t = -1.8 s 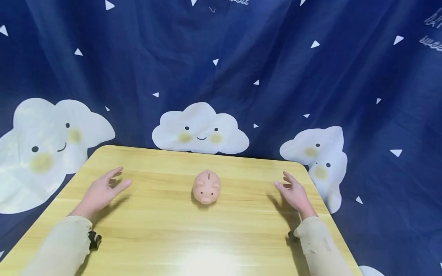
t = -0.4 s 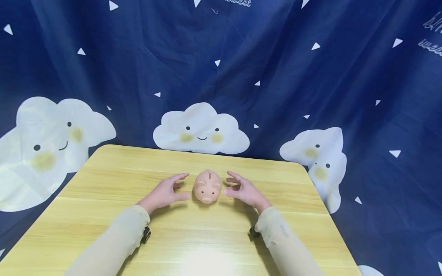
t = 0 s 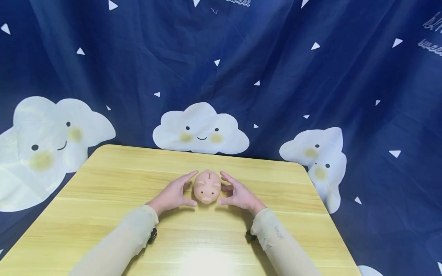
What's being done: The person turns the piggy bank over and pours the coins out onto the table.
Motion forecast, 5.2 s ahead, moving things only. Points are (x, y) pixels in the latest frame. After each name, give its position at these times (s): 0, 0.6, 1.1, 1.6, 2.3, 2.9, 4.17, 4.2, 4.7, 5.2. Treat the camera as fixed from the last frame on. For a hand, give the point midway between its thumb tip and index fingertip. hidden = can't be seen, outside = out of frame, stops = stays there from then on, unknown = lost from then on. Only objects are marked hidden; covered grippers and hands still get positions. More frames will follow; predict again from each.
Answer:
round black piggy bank plug: hidden hidden hidden hidden hidden hidden (204, 193) (204, 193) (208, 186) (209, 183)
left hand: (195, 189) (201, 187) (201, 187) (200, 184) (203, 180) (200, 177) (197, 173) stops
right hand: (218, 187) (213, 187) (213, 186) (213, 184) (211, 182) (211, 181) (210, 180) (210, 180) (214, 176) (215, 175)

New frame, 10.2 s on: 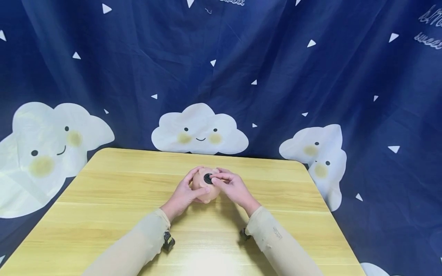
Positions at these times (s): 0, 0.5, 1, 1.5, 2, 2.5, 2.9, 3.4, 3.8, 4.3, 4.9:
pink piggy bank: (207, 185) (207, 184) (208, 186) (207, 185) (207, 186) (206, 188) (206, 189) (204, 192) (205, 193) (205, 193) (206, 198)
round black piggy bank plug: (209, 179) (210, 178) (211, 180) (210, 181) (210, 182) (210, 183) (210, 184) (209, 187) (209, 188) (208, 188) (210, 195)
left hand: (204, 178) (207, 178) (208, 181) (207, 181) (207, 182) (206, 182) (205, 183) (206, 186) (207, 186) (205, 187) (208, 192)
right hand: (210, 179) (210, 179) (209, 182) (209, 182) (209, 184) (207, 182) (205, 181) (206, 180) (208, 184) (207, 189) (209, 195)

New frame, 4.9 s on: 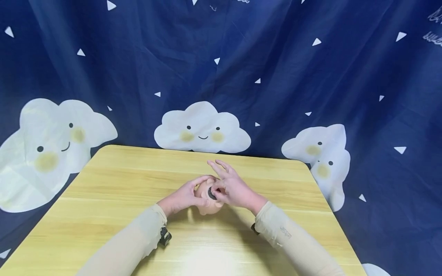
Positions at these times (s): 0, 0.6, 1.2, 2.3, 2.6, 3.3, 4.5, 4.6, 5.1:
pink piggy bank: (209, 196) (207, 203) (209, 201) (205, 199) (205, 199) (205, 201) (202, 185) stops
round black piggy bank plug: (213, 193) (211, 199) (218, 185) (276, 185) (275, 188) stops
left hand: (210, 190) (209, 195) (210, 194) (205, 192) (205, 193) (205, 193) (199, 179) stops
right hand: (212, 194) (213, 199) (217, 186) (280, 187) (279, 190) (274, 181) (255, 169) (249, 169) (219, 173)

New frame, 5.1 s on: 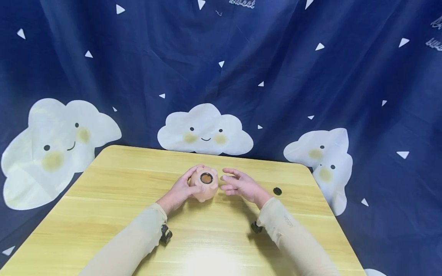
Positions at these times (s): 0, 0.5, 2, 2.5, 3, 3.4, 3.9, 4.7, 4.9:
pink piggy bank: (204, 184) (204, 183) (209, 180) stops
left hand: (202, 177) (202, 177) (199, 178) (200, 177) (197, 169) (197, 171) (197, 173) (200, 176) (201, 176)
right hand: (222, 174) (214, 176) (216, 178) (218, 178) (215, 177) (216, 173) (214, 174) (215, 178) (215, 178)

